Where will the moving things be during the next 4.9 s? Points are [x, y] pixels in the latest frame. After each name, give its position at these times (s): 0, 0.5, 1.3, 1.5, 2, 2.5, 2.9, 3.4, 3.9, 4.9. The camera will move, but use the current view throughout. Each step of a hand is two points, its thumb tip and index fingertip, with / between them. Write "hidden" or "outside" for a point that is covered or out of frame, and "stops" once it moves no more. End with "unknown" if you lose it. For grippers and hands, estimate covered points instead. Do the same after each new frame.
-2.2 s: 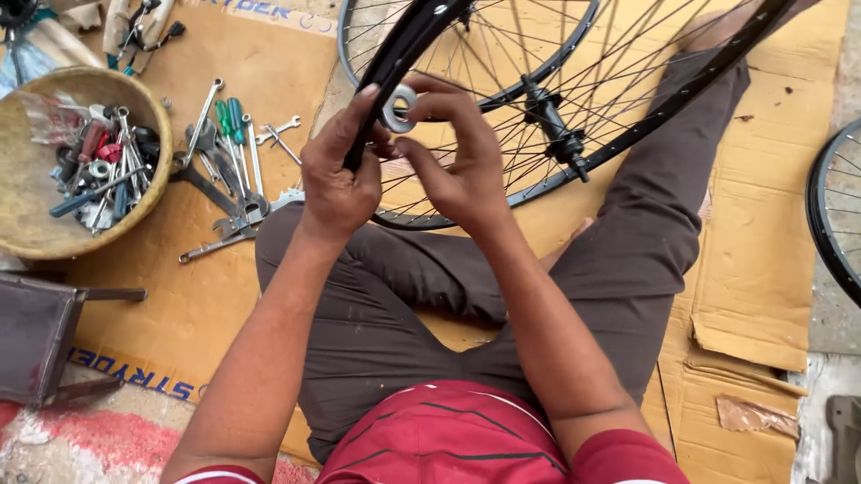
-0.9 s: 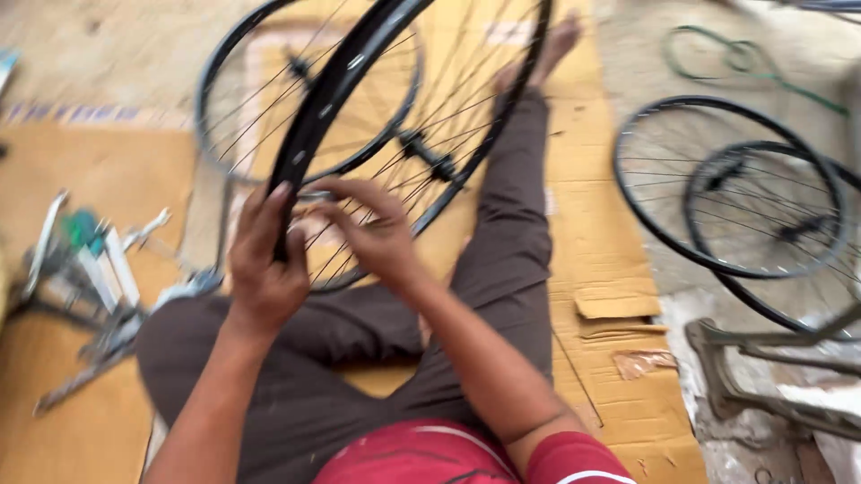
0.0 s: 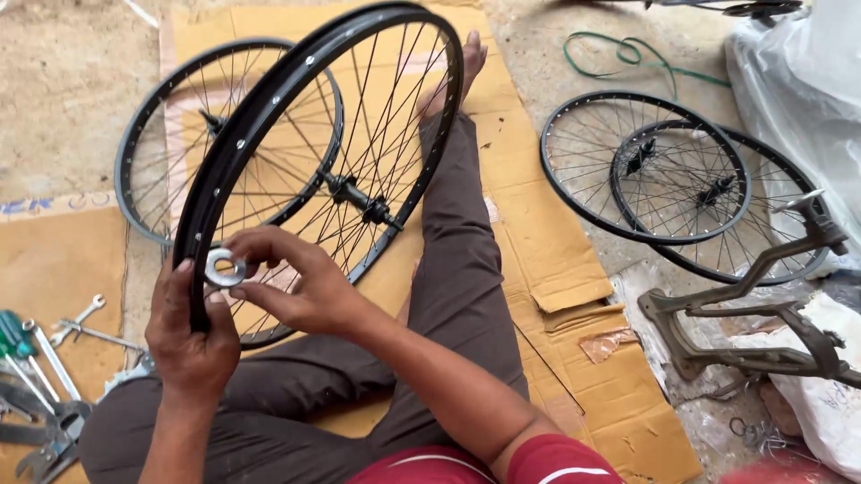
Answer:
black spoked bicycle wheel: [350, 194] [359, 193] [350, 190] [334, 195] [320, 195] [324, 179] [308, 193] [323, 200] [324, 202] [318, 191]
round silver spoke wrench: [225, 268] [227, 268] [218, 254] [217, 255] [192, 253] [242, 237] [171, 241] [207, 254] [189, 246] [242, 213]
left hand: [210, 289]/[186, 254] [209, 290]/[193, 255] [201, 281]/[186, 245] [191, 287]/[176, 244] [181, 288]/[158, 243] [223, 272]/[177, 238] [172, 275]/[141, 239] [179, 290]/[158, 239] [174, 296]/[154, 246] [214, 274]/[170, 242]
right hand: [216, 285]/[216, 247] [213, 278]/[215, 241] [214, 278]/[214, 234] [213, 263]/[210, 237] [192, 285]/[182, 231] [237, 256]/[238, 220] [190, 242]/[174, 223] [197, 255]/[190, 232] [195, 274]/[191, 251] [247, 237]/[246, 215]

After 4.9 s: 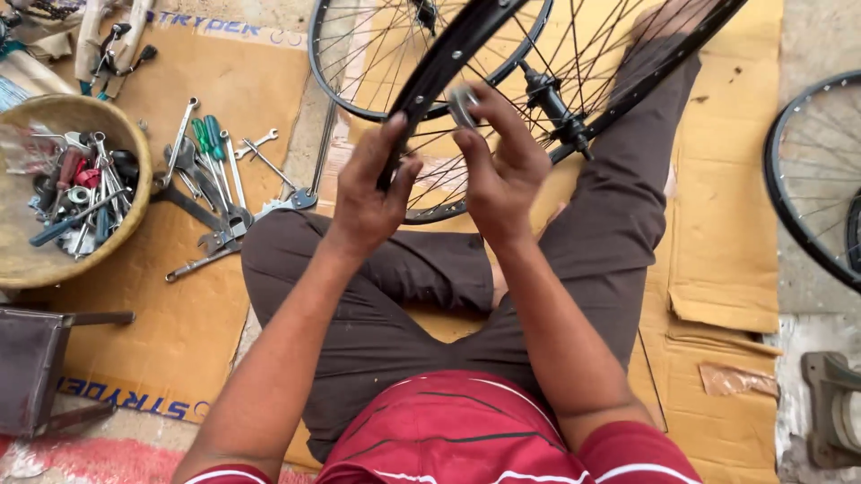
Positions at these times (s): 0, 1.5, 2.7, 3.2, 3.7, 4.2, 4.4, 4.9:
black spoked bicycle wheel: [553, 106] [520, 109] [531, 116] [542, 114] [542, 123] [551, 128] [538, 114] [545, 120]
round silver spoke wrench: [463, 106] [409, 140] [395, 135] [402, 140] [421, 140] [422, 119] [388, 115] [397, 122]
left hand: [414, 159]/[399, 112] [392, 164]/[385, 113] [384, 163]/[374, 114] [388, 159]/[380, 110] [406, 164]/[398, 113] [396, 163]/[388, 107] [379, 160]/[361, 103] [383, 157]/[363, 101]
right hand: [457, 134]/[467, 110] [401, 148]/[405, 112] [394, 147]/[395, 110] [392, 150]/[398, 107] [415, 161]/[429, 135] [424, 113]/[418, 93] [396, 117]/[397, 91] [389, 120]/[393, 101]

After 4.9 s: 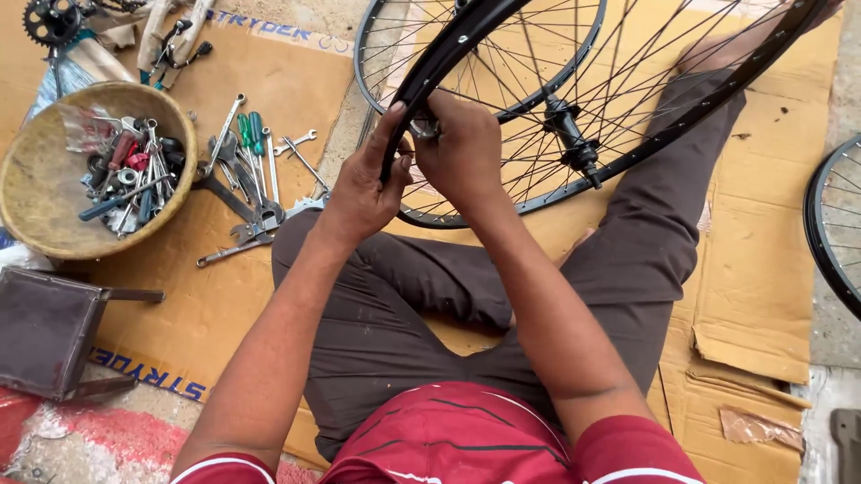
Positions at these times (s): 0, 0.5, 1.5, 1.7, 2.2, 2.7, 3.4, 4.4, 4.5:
round silver spoke wrench: [424, 126] [416, 121] [416, 135] [423, 137] [436, 135] [460, 122] [452, 158] [473, 162] [460, 159]
left hand: [407, 159]/[394, 104] [401, 161]/[392, 107] [404, 171]/[397, 120] [405, 166]/[396, 116] [409, 169]/[407, 119] [425, 176]/[420, 121] [434, 185]/[427, 133] [436, 189]/[431, 133] [437, 188]/[435, 134]
right hand: [416, 125]/[421, 106] [418, 144]/[419, 101] [421, 152]/[428, 112] [417, 135]/[415, 113] [420, 140]/[430, 123] [460, 132]/[464, 111] [456, 162]/[459, 142] [476, 171]/[475, 143] [463, 169]/[461, 141]

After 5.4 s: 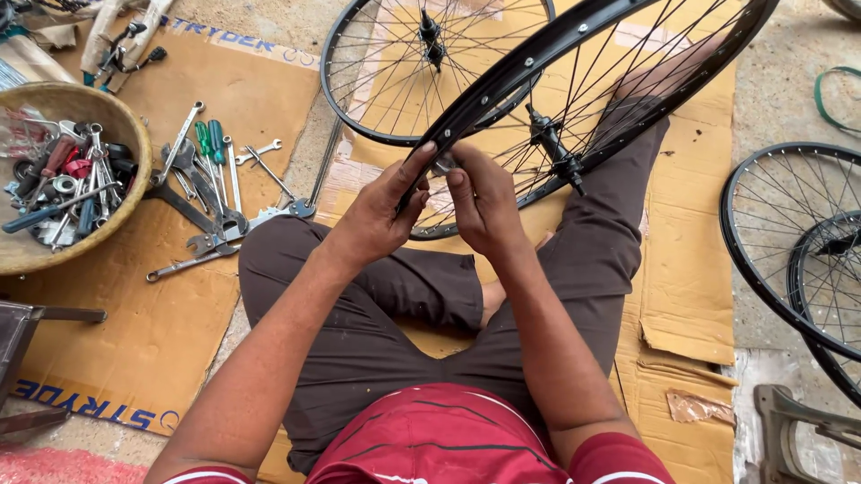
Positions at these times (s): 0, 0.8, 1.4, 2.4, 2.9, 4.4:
black spoked bicycle wheel: [553, 142] [549, 144] [551, 147] [556, 152] [554, 148] [562, 159]
round silver spoke wrench: [444, 161] [437, 174] [460, 173] [436, 175] [438, 171] [467, 133]
left hand: [427, 197]/[431, 144] [424, 205]/[424, 151] [419, 203]/[419, 149] [422, 197]/[423, 147] [420, 202]/[419, 152] [438, 173]/[462, 108]
right hand: [449, 168]/[444, 156] [425, 196]/[440, 173] [444, 184]/[454, 157] [427, 185]/[434, 149] [432, 197]/[447, 170] [465, 152]/[473, 140]

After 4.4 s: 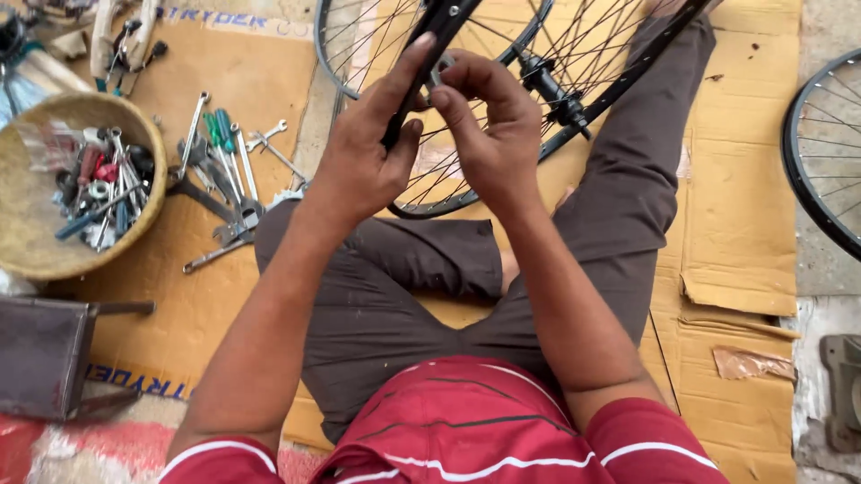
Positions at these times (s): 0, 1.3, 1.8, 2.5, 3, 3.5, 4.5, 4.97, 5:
black spoked bicycle wheel: [549, 89] [524, 80] [527, 93] [529, 97] [528, 100] [524, 100] [524, 94] [526, 101] [527, 100]
round silver spoke wrench: [439, 73] [381, 83] [390, 97] [401, 100] [396, 122] [393, 111] [400, 107] [416, 116] [422, 112]
left hand: [412, 126]/[415, 42] [373, 130]/[351, 78] [376, 137]/[354, 87] [381, 133]/[365, 88] [387, 143]/[376, 89] [375, 143]/[366, 88] [379, 145]/[371, 93] [396, 144]/[383, 92] [401, 142]/[387, 90]
right hand: [439, 96]/[448, 80] [383, 107]/[385, 76] [384, 108]/[386, 71] [396, 126]/[405, 95] [402, 111]/[393, 102] [379, 135]/[380, 86] [389, 123]/[388, 86] [407, 145]/[419, 113] [413, 137]/[425, 109]

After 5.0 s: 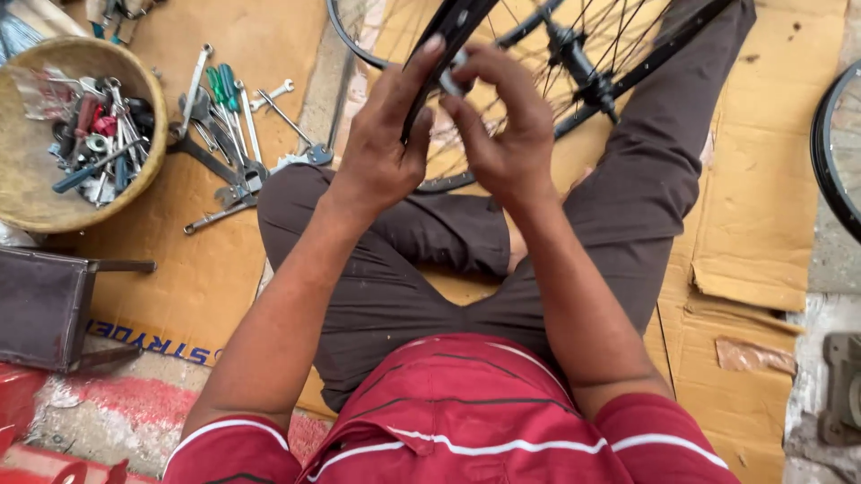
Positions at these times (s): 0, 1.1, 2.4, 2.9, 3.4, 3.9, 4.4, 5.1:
black spoked bicycle wheel: [579, 66] [573, 63] [492, 135] [487, 114] [559, 76] [576, 69] [592, 72] [596, 75]
round silver spoke wrench: [453, 74] [558, 197] [558, 197] [518, 171] [477, 71] [465, 5] [477, 23] [474, 47]
left hand: [430, 107]/[422, 45] [392, 111]/[397, 41] [461, 87]/[456, 78] [421, 82]/[410, 58] [412, 92]/[390, 70] [424, 115]/[407, 73] [414, 121]/[409, 77] [423, 119]/[421, 79]
right hand: [444, 102]/[462, 70] [412, 55]/[413, 41] [577, 195]/[583, 182] [523, 193]/[524, 175] [505, 147]/[523, 91] [466, 99]/[466, 57] [436, 87]/[446, 61] [443, 90]/[455, 71]

